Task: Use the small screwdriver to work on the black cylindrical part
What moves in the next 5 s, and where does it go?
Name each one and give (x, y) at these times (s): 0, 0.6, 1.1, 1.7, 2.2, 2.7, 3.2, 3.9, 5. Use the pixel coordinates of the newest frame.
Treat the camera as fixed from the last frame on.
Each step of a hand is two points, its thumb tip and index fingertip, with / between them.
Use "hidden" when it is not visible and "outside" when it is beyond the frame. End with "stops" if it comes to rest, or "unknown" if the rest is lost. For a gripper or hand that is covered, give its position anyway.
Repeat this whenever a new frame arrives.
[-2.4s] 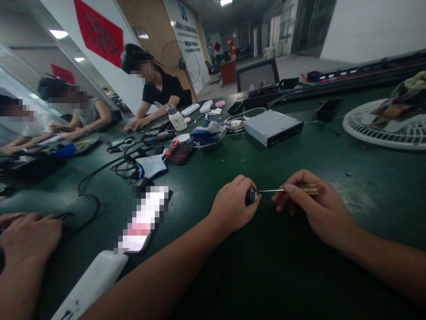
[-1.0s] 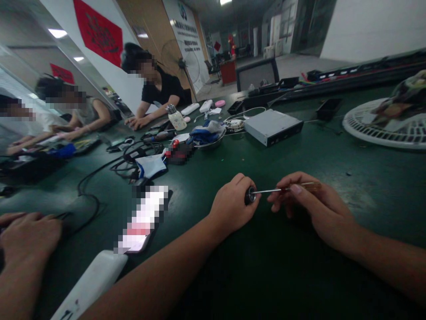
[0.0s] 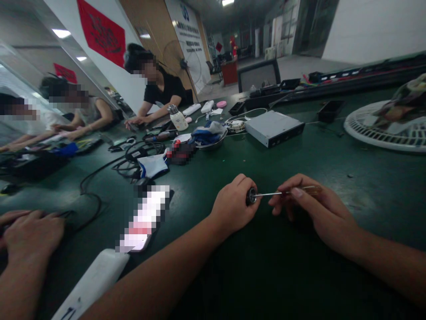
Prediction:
black cylindrical part: (251, 196) (252, 195) (251, 194) (259, 197) (254, 193) (250, 200) (251, 199) (251, 205) (250, 194)
small screwdriver with amber handle: (290, 192) (292, 187) (297, 188) (315, 196) (304, 196) (296, 197) (294, 195) (291, 202) (289, 182)
left hand: (258, 197)/(255, 194) (258, 193)/(255, 191) (262, 191)/(255, 192) (271, 196)/(265, 195) (269, 196)/(257, 193) (259, 199)/(252, 197) (258, 198)/(252, 197) (258, 206)/(253, 200) (251, 203)/(253, 190)
right hand: (289, 188)/(279, 193) (289, 181)/(280, 188) (295, 179)/(283, 188) (318, 190)/(300, 192) (304, 192)/(289, 196) (297, 193)/(283, 197) (292, 193)/(281, 196) (290, 198)/(278, 202) (290, 192)/(283, 191)

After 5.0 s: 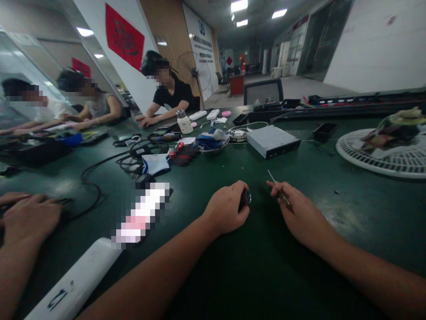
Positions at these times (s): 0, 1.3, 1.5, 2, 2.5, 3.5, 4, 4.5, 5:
black cylindrical part: (245, 197) (259, 210) (262, 210) (260, 212) (259, 210) (248, 198) stops
small screwdriver with amber handle: (280, 190) (285, 191) (288, 191) (286, 192) (284, 192) (288, 202) stops
left hand: (245, 205)/(248, 194) (264, 219)/(266, 202) (264, 218)/(267, 203) (265, 222)/(266, 203) (262, 217)/(265, 206) (250, 205)/(250, 194) stops
right hand: (280, 199)/(274, 197) (271, 209)/(282, 209) (272, 206)/(284, 205) (271, 206)/(280, 205) (268, 207)/(273, 201) (283, 194)/(275, 204) (285, 194)/(276, 205) (284, 197)/(275, 205) (283, 199)/(275, 206)

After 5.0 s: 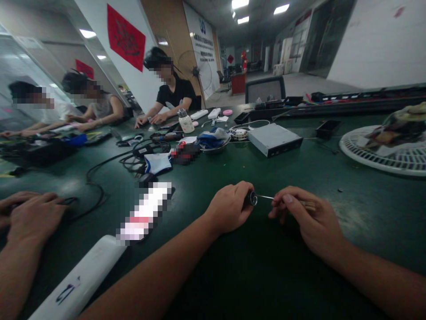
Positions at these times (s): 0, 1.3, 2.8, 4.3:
small screwdriver with amber handle: (288, 202) (288, 200) (289, 205) (297, 194)
right hand: (283, 196)/(275, 204) (284, 194)/(274, 204) (284, 192)/(277, 208) (290, 186)/(284, 196)

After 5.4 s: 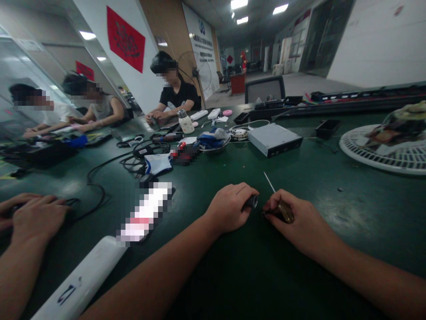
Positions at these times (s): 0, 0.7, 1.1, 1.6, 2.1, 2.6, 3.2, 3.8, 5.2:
black cylindrical part: (251, 202) (260, 210) (260, 209) (260, 212) (260, 209) (244, 192) (247, 197) (248, 198) (249, 200)
small screwdriver with amber handle: (279, 198) (286, 192) (284, 195) (286, 194) (283, 194) (280, 201) (283, 205) stops
left hand: (248, 206)/(257, 197) (260, 213)/(268, 201) (261, 215)/(266, 202) (264, 219)/(268, 207) (264, 216)/(268, 203) (245, 197)/(247, 187) (248, 200)/(251, 193) stops
right hand: (270, 215)/(270, 211) (270, 209)/(279, 206) (268, 214)/(275, 207) (267, 213)/(276, 207) (268, 205)/(271, 200) (291, 195)/(273, 205) (287, 192)/(275, 210) (286, 196)/(273, 213) (289, 193)/(280, 214)

